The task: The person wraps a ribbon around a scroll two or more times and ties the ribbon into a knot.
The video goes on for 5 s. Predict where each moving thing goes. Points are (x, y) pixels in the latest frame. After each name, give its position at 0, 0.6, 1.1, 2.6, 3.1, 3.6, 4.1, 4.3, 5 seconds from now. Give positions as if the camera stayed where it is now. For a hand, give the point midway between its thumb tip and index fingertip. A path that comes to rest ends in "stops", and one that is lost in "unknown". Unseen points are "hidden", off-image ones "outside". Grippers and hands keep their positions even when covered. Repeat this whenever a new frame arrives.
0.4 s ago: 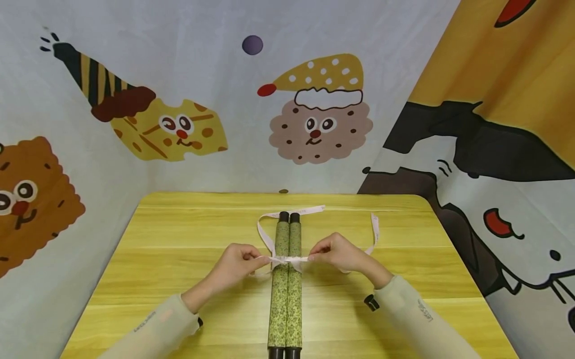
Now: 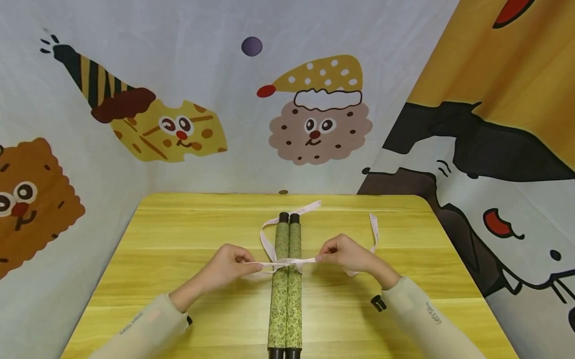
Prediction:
left hand: (260, 271) (245, 272) (235, 259) (194, 260) (176, 252) (142, 252) (138, 265) (142, 268) (203, 259)
right hand: (320, 262) (328, 262) (331, 262) (349, 262) (351, 262) (356, 256) (355, 265) (354, 267) (344, 266)

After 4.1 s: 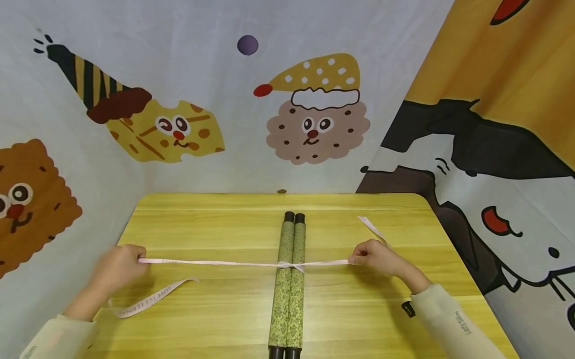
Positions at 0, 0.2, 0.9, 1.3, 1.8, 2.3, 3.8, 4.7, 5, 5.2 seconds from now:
left hand: (136, 266) (140, 269) (201, 259) (267, 266) (274, 279) (276, 281) (267, 272) (266, 260) (271, 249) (275, 243)
right hand: (354, 264) (353, 266) (343, 265) (317, 269) (305, 271) (306, 269) (322, 268) (334, 276) stops

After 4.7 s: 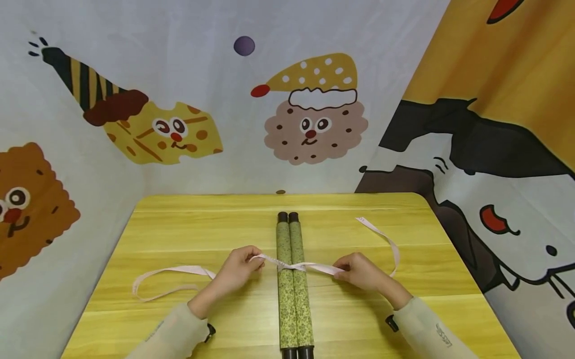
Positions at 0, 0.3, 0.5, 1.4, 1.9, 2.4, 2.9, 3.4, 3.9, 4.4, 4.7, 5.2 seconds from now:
left hand: (265, 261) (270, 250) (274, 244) (278, 251) (288, 256) (289, 251) stops
right hand: (333, 276) (331, 276) (330, 277) (347, 240) (366, 220) (375, 234) (350, 224) (301, 227) (273, 231) (289, 237) (290, 251) (289, 251)

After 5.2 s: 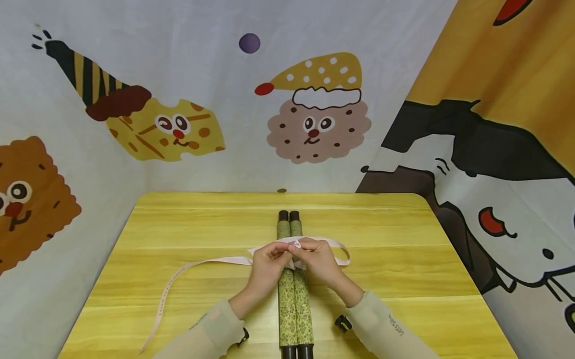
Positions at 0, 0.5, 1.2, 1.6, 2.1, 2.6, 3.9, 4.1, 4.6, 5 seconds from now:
left hand: (292, 251) (272, 243) (277, 249) (252, 253) (220, 269) (253, 309) (327, 286) (327, 279) (291, 261) (288, 249)

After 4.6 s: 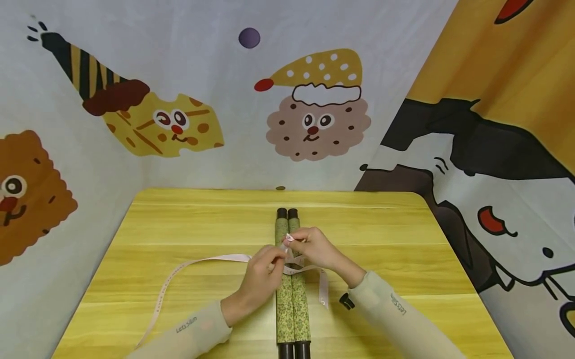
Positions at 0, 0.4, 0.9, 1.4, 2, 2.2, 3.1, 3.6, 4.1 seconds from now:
left hand: (289, 258) (286, 246) (293, 249) (287, 249) (284, 249) (284, 250) (282, 252) stops
right hand: (285, 246) (285, 244) (285, 243) (294, 261) (317, 279) (334, 283) (379, 281) (388, 270) (326, 269)

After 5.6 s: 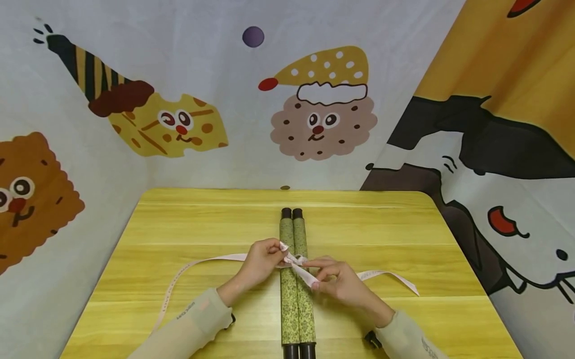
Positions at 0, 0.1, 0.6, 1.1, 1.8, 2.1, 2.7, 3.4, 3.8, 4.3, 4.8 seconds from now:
left hand: (289, 254) (289, 255) (290, 256) (290, 259) (290, 274) (290, 277) (301, 267) stops
right hand: (315, 291) (314, 297) (299, 289) (298, 277) (302, 265) stops

